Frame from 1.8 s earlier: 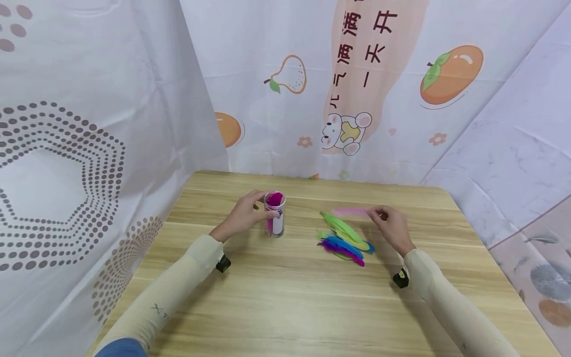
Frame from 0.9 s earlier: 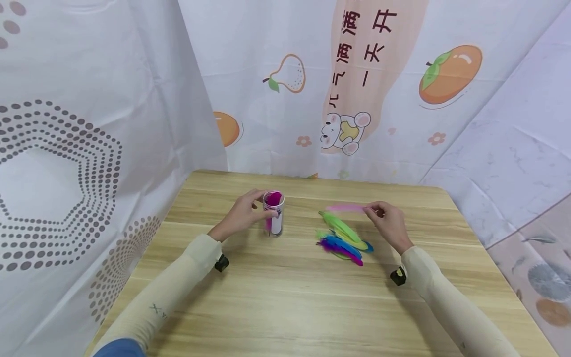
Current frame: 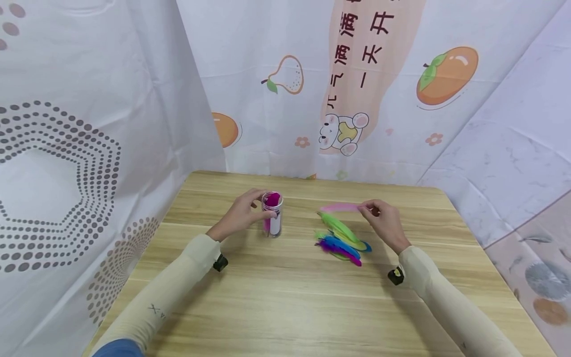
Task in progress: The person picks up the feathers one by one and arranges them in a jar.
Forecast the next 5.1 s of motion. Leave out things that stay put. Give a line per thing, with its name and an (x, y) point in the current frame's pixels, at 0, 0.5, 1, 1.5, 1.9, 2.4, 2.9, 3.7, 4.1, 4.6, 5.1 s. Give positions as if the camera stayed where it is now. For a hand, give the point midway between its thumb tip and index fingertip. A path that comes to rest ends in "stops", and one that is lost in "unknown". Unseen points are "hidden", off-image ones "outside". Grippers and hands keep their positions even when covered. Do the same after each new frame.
light pink feather: (339, 207) (335, 209) (331, 207) (329, 203) (327, 201) (325, 198) (320, 192) (310, 188) (306, 187) (299, 188) (295, 188)
right hand: (359, 209) (355, 210) (351, 208) (349, 203) (347, 202) (345, 198) (341, 192) (331, 188) (326, 187) (320, 188) (314, 188)

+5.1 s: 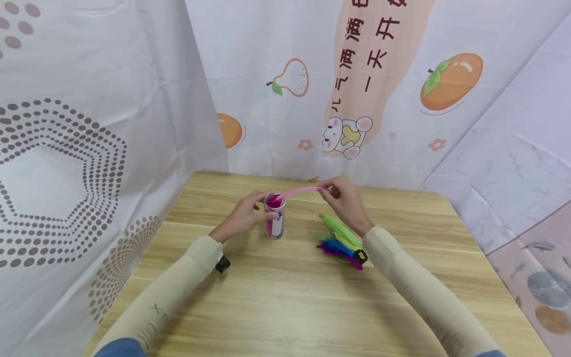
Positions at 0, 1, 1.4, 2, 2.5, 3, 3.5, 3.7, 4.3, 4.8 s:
light pink feather: (298, 190) (283, 199) (276, 202) (270, 211) stops
right hand: (317, 190) (290, 194) (279, 197) (271, 199) (289, 196) (315, 205) (330, 215) (334, 218) (345, 235) (349, 240)

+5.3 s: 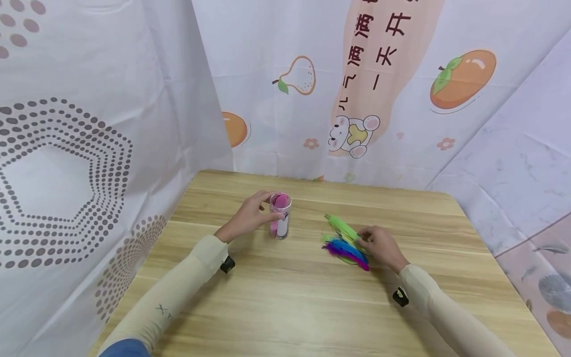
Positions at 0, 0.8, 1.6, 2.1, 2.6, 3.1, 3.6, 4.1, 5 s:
broad lime green feather: (344, 228) (346, 227) (353, 224) (361, 215) (361, 213) (358, 214) (356, 213) (352, 210) (347, 209)
right hand: (357, 241) (364, 234) (372, 221) (378, 216) (379, 213) (377, 213) (374, 211) (369, 209) (366, 208)

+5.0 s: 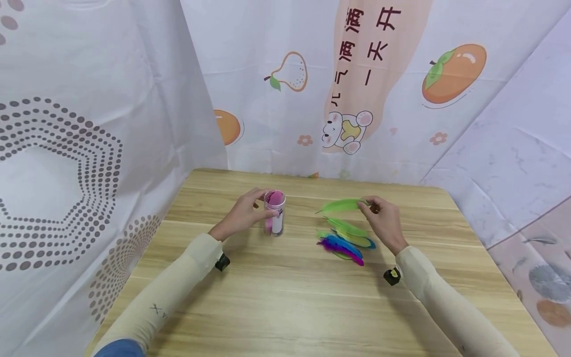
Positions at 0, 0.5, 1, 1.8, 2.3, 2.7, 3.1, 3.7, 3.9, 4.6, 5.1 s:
broad lime green feather: (340, 205) (339, 205) (335, 203) (331, 197) (330, 192) (328, 189) (325, 187) (318, 185) (316, 183) (307, 183) (301, 185)
right hand: (359, 204) (356, 203) (353, 200) (350, 195) (349, 190) (348, 186) (345, 185) (339, 180) (337, 180) (328, 180) (320, 180)

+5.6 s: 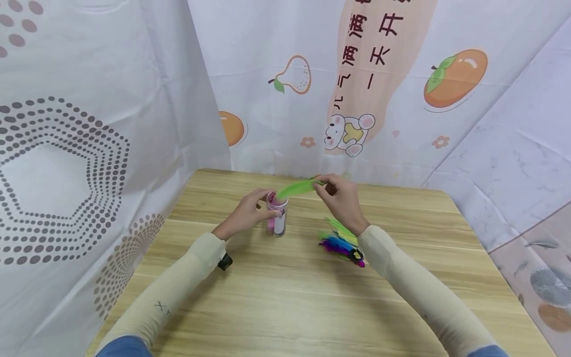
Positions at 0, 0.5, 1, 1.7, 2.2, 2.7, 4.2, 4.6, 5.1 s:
broad lime green feather: (295, 188) (288, 193) (280, 200) (275, 207) stops
right hand: (312, 185) (301, 189) (287, 196) (274, 201) (290, 195) (321, 200) (366, 234) (365, 242) (365, 241)

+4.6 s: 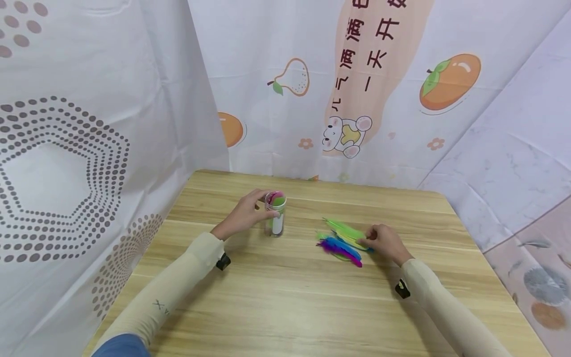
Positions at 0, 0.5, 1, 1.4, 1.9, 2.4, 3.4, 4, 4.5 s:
slender lime green feather: (344, 229) (344, 227) (342, 223) (339, 222) (337, 222) (338, 221) (345, 211) (344, 207) (343, 207)
right hand: (363, 242) (363, 241) (364, 230) (359, 229) (353, 229) (352, 231) (363, 212) (362, 208) (361, 206)

